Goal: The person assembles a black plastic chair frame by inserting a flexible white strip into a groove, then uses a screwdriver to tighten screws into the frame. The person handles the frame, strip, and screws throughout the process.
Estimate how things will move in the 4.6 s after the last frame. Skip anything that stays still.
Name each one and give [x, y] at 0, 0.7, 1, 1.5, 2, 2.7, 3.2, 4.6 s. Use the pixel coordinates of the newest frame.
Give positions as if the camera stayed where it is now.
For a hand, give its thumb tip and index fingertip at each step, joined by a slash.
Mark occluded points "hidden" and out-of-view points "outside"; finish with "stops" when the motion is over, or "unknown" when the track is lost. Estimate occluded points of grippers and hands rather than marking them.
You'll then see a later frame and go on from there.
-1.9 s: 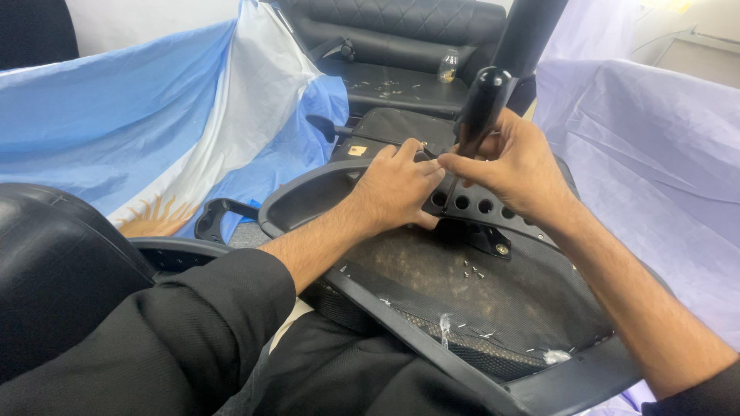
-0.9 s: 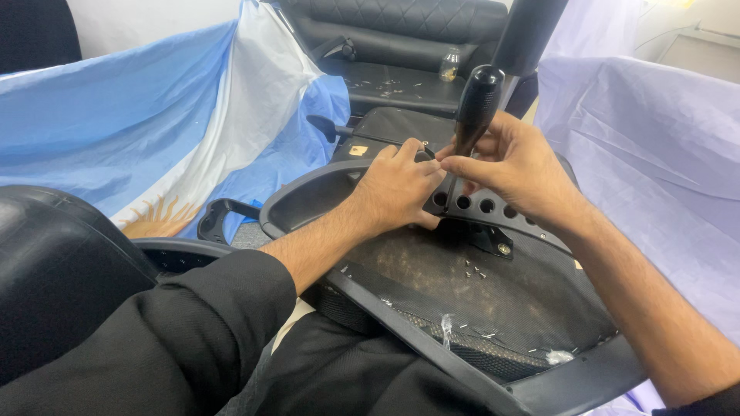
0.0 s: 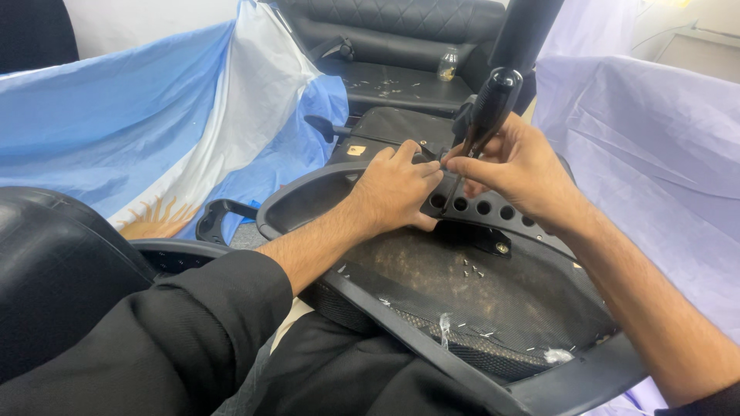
right hand: [456, 162]/[464, 141] [454, 164]/[463, 148] [452, 156]/[458, 140] [466, 159]/[459, 142] [457, 158]/[460, 135] [461, 168]/[470, 148] [475, 149]/[467, 136] [446, 165]/[461, 146]

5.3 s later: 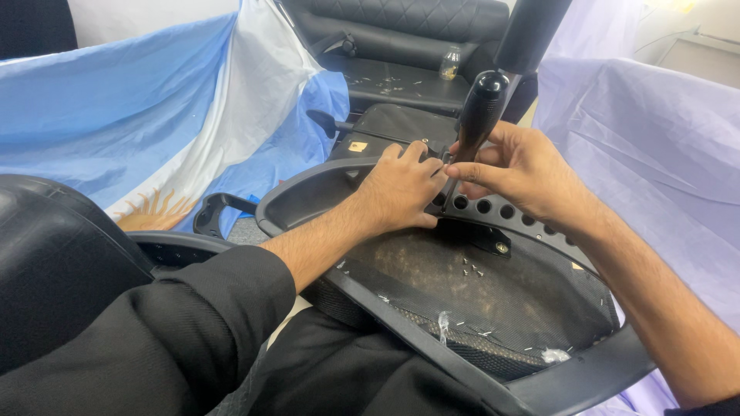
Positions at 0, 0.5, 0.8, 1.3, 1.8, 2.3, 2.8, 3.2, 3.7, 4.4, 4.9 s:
black-handled screwdriver: [475, 127] [500, 125] [625, 107] [500, 222] [499, 236] [500, 250] stops
black plastic chair frame with holes: [472, 208] [472, 208] [471, 207] [470, 206] [477, 205] [525, 215] [526, 221] stops
small metal screw: hidden hidden hidden hidden hidden hidden [478, 271] [478, 272] [475, 267] [355, 226] [350, 227]
left hand: [434, 222]/[433, 173] [431, 222]/[440, 166] [435, 221]/[447, 168] [356, 187]/[344, 183] [350, 194]/[334, 190] [409, 200]/[399, 194] [366, 215]/[363, 219] [351, 225]/[349, 226] [352, 222]/[352, 222] [346, 218]/[352, 214] [347, 218]/[350, 216]
right hand: [456, 172]/[460, 156] [462, 159]/[472, 156] [582, 111]/[568, 124] [489, 249]/[493, 235] [489, 255]/[489, 234] [492, 260]/[498, 234] [490, 276]/[492, 260] [483, 278]/[484, 269] [477, 271]/[485, 269] [364, 228]/[367, 235] [355, 228]/[373, 236]

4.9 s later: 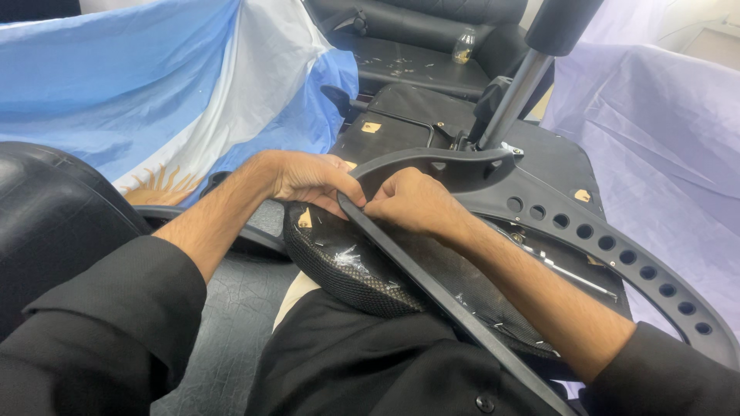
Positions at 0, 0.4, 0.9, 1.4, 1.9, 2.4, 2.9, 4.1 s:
black-handled screwdriver: [517, 243] [517, 243] [517, 243] [517, 243] [511, 242] [506, 241] [520, 221] [419, 116]
black plastic chair frame with holes: [549, 217] [551, 219] [551, 220] [552, 220] [553, 215] [541, 202] [541, 197] [554, 216]
left hand: [361, 201]/[364, 200] [361, 202]/[365, 198] [360, 208]/[363, 203] [363, 209]/[364, 205] [364, 212]/[364, 202] [364, 212]/[364, 202] [362, 211]/[359, 205] [379, 162]/[374, 196]
right hand: [369, 212]/[386, 220] [374, 212]/[388, 223] [373, 213]/[388, 224] [376, 217]/[388, 227] [419, 209]/[425, 219] [508, 256]/[514, 234] [528, 238]/[531, 214] [412, 146]/[414, 125]

